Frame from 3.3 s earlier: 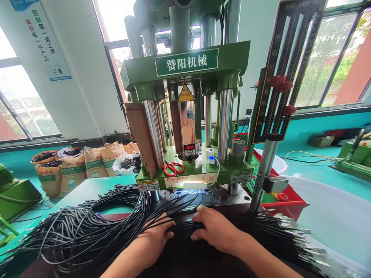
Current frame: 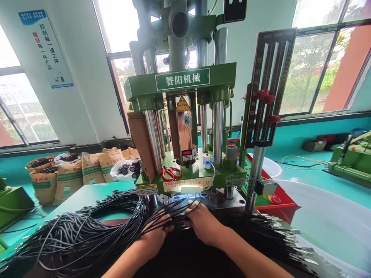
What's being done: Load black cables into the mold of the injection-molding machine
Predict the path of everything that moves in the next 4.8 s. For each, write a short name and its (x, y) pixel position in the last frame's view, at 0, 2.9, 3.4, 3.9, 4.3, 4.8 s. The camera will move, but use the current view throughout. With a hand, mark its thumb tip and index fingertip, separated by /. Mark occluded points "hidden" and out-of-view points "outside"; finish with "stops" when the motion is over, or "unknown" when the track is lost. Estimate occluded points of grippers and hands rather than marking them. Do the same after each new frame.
black cable bunch with metal plugs: hidden hidden hidden hidden (214, 254) (218, 262)
dark metal fixture bar: hidden (233, 219) (225, 235) (223, 236) (229, 239) (228, 242)
right hand: (187, 221)/(184, 221) (254, 236)/(239, 225) (238, 241)/(226, 234) (237, 244)/(224, 234) (241, 247)/(228, 236) (242, 249)/(230, 242)

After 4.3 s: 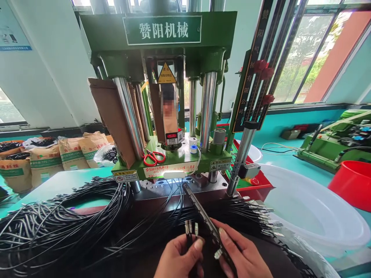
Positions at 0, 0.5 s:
black cable bunch with metal plugs: (191, 238) (194, 245)
left hand: (205, 241)/(205, 248) (217, 247)/(209, 257)

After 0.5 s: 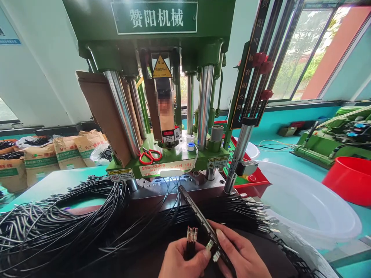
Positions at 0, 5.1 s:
black cable bunch with metal plugs: (191, 244) (199, 260)
left hand: (213, 246)/(206, 255) (189, 237)/(189, 252)

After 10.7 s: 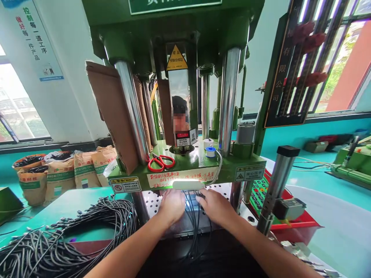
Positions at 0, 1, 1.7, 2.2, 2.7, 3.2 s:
black cable bunch with metal plugs: (194, 224) (192, 217) (191, 222) (191, 224) (190, 217) (190, 216)
left hand: (187, 196)/(184, 192) (176, 207)/(181, 195) (182, 204)/(187, 194) (182, 206)/(186, 192) (179, 200)/(175, 194) (179, 197)/(174, 193)
right hand: (199, 196)/(197, 190) (195, 192)/(198, 192) (191, 196)/(191, 194) (188, 196)/(191, 195) (194, 195)/(196, 194) (193, 193)/(195, 193)

